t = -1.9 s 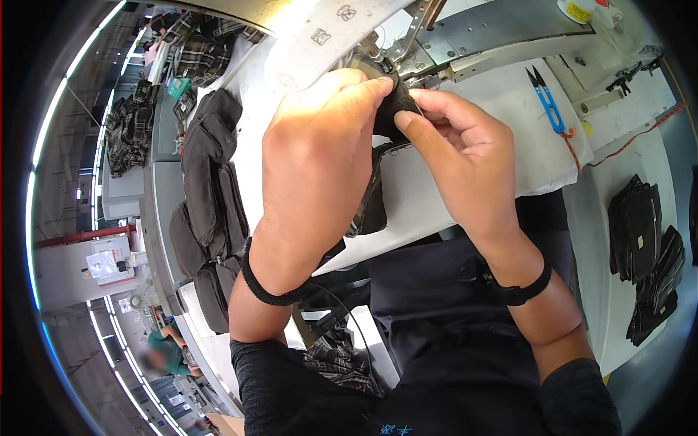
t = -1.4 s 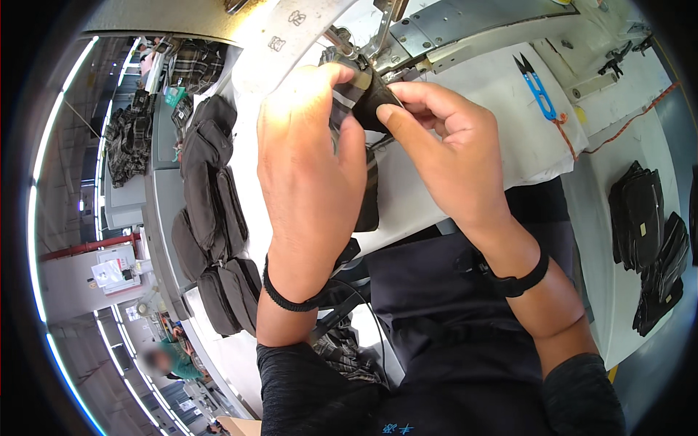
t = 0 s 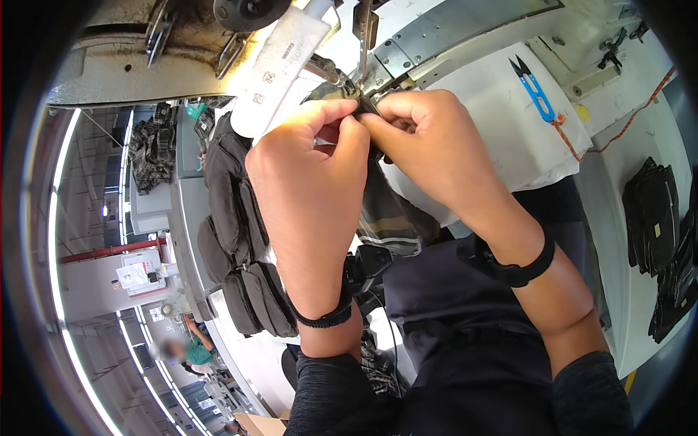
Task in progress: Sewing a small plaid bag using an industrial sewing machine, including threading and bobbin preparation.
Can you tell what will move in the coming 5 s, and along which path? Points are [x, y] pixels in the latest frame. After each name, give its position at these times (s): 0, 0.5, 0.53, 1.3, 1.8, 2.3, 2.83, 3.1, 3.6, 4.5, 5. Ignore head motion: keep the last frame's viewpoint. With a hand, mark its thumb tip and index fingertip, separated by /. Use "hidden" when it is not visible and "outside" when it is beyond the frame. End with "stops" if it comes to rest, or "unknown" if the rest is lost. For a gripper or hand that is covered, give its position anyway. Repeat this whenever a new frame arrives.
plaid bag body with black lining: [376, 185] [403, 182] [404, 181] [373, 166] [343, 181] [365, 180] [351, 178] [342, 164] [330, 143] [350, 113] [320, 181]
blue thread snips: [534, 90] [534, 90] [534, 90] [534, 90] [534, 90] [534, 90] [534, 90] [534, 90] [534, 90] [523, 83] [431, 148]
left hand: [345, 118]/[343, 107] [364, 112]/[359, 105] [364, 112]/[360, 105] [348, 187]/[336, 162] [332, 224]/[293, 187] [346, 236]/[345, 208] [329, 231]/[328, 199] [316, 211]/[318, 181] [302, 171]/[306, 147] [328, 142]/[334, 118] [310, 217]/[307, 194]
right hand: [369, 121]/[403, 140] [378, 122]/[399, 143] [377, 123]/[395, 145] [374, 162]/[372, 167] [387, 142]/[398, 155] [408, 171]/[418, 193] [409, 178]/[418, 200] [394, 151]/[399, 173] [379, 115]/[378, 136] [530, 87]/[519, 69] [420, 158]/[425, 145]

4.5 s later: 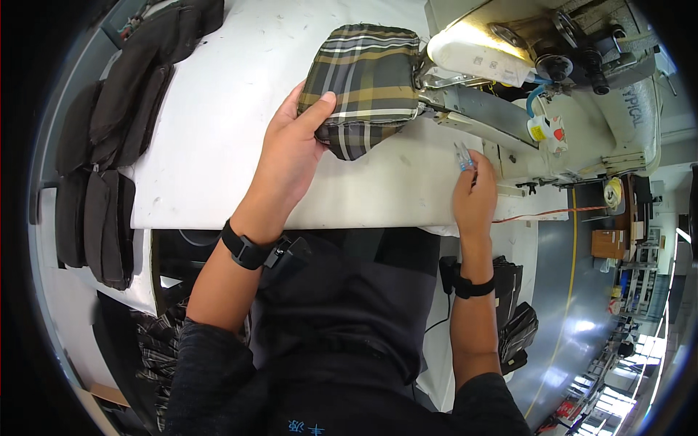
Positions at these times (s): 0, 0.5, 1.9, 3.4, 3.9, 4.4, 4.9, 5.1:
plaid bag body with black lining: [362, 87] [264, 118] [306, 148] [308, 188] stops
blue thread snips: [466, 161] [389, 159] [453, 153] stops
left hand: [330, 92]/[335, 78] [231, 146]/[234, 122] [258, 217]/[262, 204] [211, 228]/[225, 209] [220, 226]/[230, 205] [220, 216]/[233, 194] unknown
right hand: [469, 167]/[469, 151] [376, 161]/[379, 153] [452, 154]/[460, 139] [392, 253]/[374, 230] [393, 251]/[378, 228] [388, 256]/[377, 232] [379, 265]/[362, 226] [375, 264]/[365, 226]

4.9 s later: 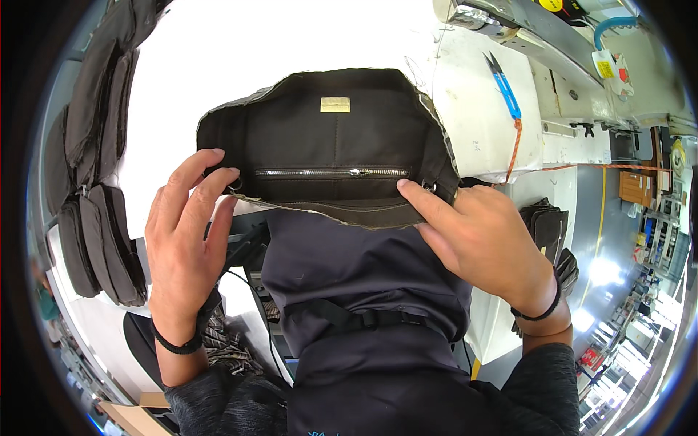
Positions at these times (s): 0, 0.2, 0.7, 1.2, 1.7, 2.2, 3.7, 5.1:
plaid bag body with black lining: [327, 147] [327, 149] [329, 147] [331, 149] [331, 149] [331, 149] [327, 91] [364, 218]
plaid panel with white brand label: hidden hidden hidden hidden hidden [71, 246] [328, 173] [352, 85]
right hand: [427, 231]/[405, 186] [423, 232]/[407, 186] [419, 236]/[400, 180] [438, 245]/[422, 206] [446, 268]/[442, 247] [456, 270]/[462, 250] [371, 109]/[380, 104] [441, 59]/[423, 59]

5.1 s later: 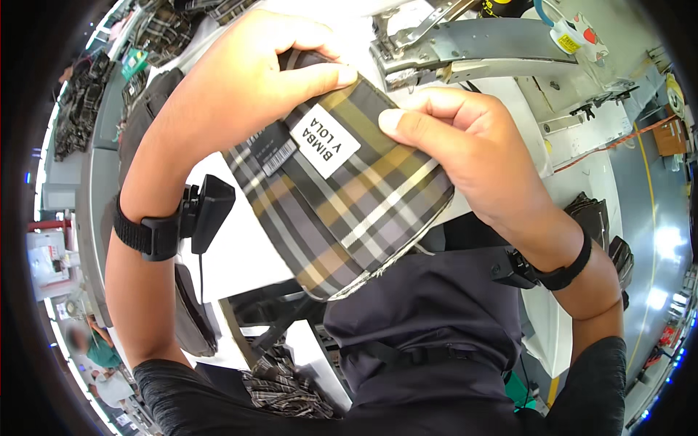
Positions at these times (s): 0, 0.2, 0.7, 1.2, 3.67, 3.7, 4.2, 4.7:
plaid bag body with black lining: [376, 270] [372, 251] [351, 216] hidden [362, 134] [363, 132] [373, 125] [339, 109]
plaid panel with white brand label: [333, 174] [329, 157] [324, 138] [312, 163] [343, 55] [345, 55] [346, 53] [344, 45]
left hand: [334, 84]/[334, 70] [347, 35]/outside [336, 24]/[341, 4] [320, 165]/[328, 102] [354, 112]/[373, 82] [354, 112]/[375, 83] [353, 106]/[380, 77] [333, 72]/[350, 48]
right hand: [392, 128]/[382, 131] [405, 91]/[387, 107] [400, 87]/[389, 108] [348, 79]/[346, 93] [382, 129]/[371, 91] [389, 129]/[380, 91] [403, 133]/[383, 94] [375, 120]/[372, 90]

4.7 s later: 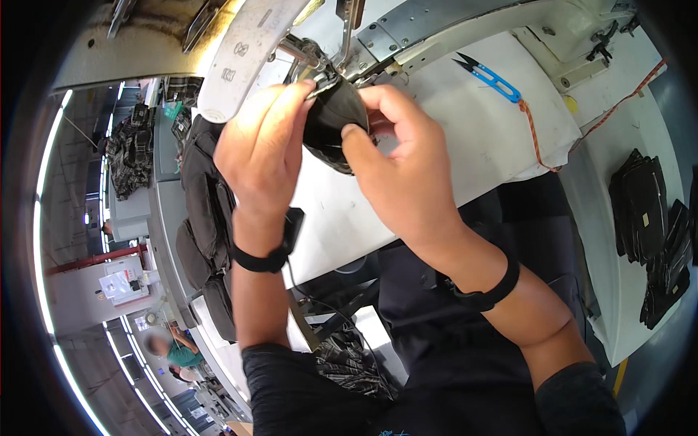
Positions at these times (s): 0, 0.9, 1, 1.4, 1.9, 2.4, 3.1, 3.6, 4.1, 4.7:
plaid bag body with black lining: [333, 125] [341, 134] [344, 132] [353, 137] [367, 117] [344, 178] [365, 194] [357, 203] [355, 210] [378, 183]
plaid panel with white brand label: [305, 78] [297, 71] [297, 69] [259, 111] [265, 153] [280, 128] [326, 114] [332, 116] [325, 118] [272, 162]
left hand: [308, 102]/[306, 83] [306, 109]/[327, 89] [309, 110]/[327, 91] [332, 109]/[331, 94] [349, 105]/[340, 91] [307, 105]/[290, 97] [352, 141]/[348, 120] [345, 141]/[342, 121] [348, 151]/[347, 131] [358, 157]/[365, 134]
right hand: [357, 131]/[347, 106] [385, 138]/[357, 110] [387, 139]/[359, 111] [382, 133]/[350, 105] [378, 136]/[346, 112] [366, 125]/[352, 109] [389, 162]/[383, 131] [385, 167]/[379, 133] [378, 166]/[376, 138] [392, 156]/[368, 128]

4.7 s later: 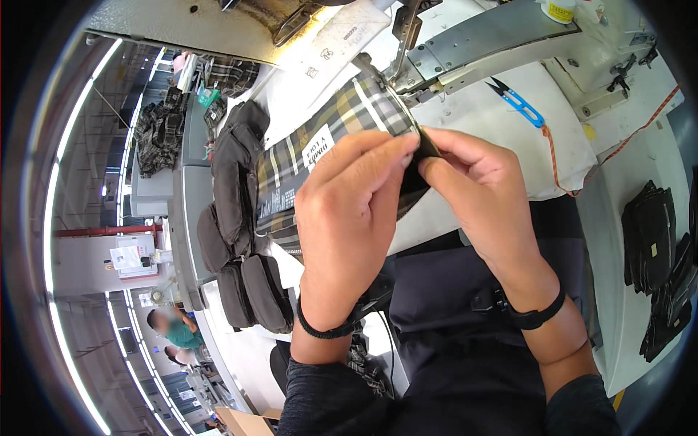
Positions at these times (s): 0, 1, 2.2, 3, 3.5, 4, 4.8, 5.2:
plaid bag body with black lining: [412, 183] [368, 141] [367, 183] [431, 157] [450, 220] [448, 227] [411, 153] [398, 142]
plaid panel with white brand label: [318, 153] [341, 79] [243, 154] [335, 160] [354, 162] [348, 164] [305, 128] [362, 85]
left hand: [397, 158]/[406, 139] [338, 106]/[338, 91] [361, 116]/[377, 98] [411, 127]/[401, 103] [437, 216]/[439, 188] [428, 224]/[436, 195] [394, 136]/[398, 114] [380, 132]/[391, 104]
right hand: [427, 161]/[407, 134] [391, 117]/[395, 113] [413, 143]/[401, 122] [422, 125]/[406, 111] [453, 203]/[440, 175] [448, 213]/[433, 194] [411, 136]/[393, 126] [405, 118]/[404, 112]

